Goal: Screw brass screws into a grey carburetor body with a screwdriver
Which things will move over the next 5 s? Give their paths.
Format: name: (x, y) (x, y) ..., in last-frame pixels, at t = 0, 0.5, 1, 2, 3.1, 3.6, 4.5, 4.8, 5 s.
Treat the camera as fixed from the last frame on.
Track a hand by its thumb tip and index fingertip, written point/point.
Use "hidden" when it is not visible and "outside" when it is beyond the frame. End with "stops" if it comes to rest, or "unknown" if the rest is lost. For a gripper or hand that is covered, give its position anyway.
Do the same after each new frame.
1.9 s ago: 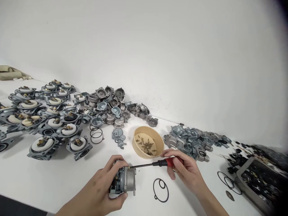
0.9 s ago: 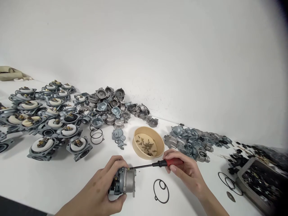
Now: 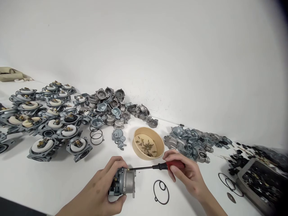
right hand: (172, 164)/(165, 162) (170, 162)/(166, 161) (169, 161)/(164, 161) (167, 164)/(166, 160) (166, 163)/(163, 161) (165, 164)/(163, 161) (169, 162)/(164, 152) (171, 161)/(165, 152) (171, 158)/(164, 153)

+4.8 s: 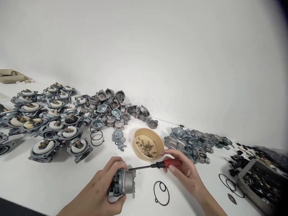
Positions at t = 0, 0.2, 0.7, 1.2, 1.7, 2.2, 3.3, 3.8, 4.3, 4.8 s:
right hand: (170, 162)/(164, 153) (171, 158)/(164, 154) (170, 160)/(164, 156) (169, 161)/(164, 157) stops

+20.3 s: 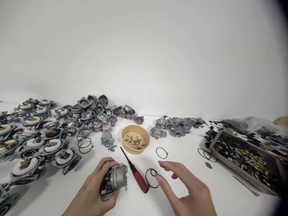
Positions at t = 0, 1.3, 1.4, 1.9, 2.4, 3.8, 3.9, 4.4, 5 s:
grey carburetor body: (114, 179) (115, 179) (113, 178) (110, 172) (109, 167) (110, 169) stops
red-handled screwdriver: (135, 171) (147, 149) (148, 149) (146, 156) (141, 154) (142, 159) (143, 161) (142, 159) (142, 158)
left hand: (110, 187)/(118, 166) (111, 190)/(116, 164) (112, 189)/(113, 162) (113, 165)/(109, 162) (107, 158)/(102, 165) (114, 173)/(107, 157) stops
right hand: (159, 178)/(159, 168) (157, 144)/(155, 141) (159, 143)/(156, 140) (155, 149)/(153, 146) (150, 149)/(149, 145) (146, 149)/(145, 154) (146, 149)/(144, 157) (147, 146)/(144, 155) (148, 147)/(145, 152)

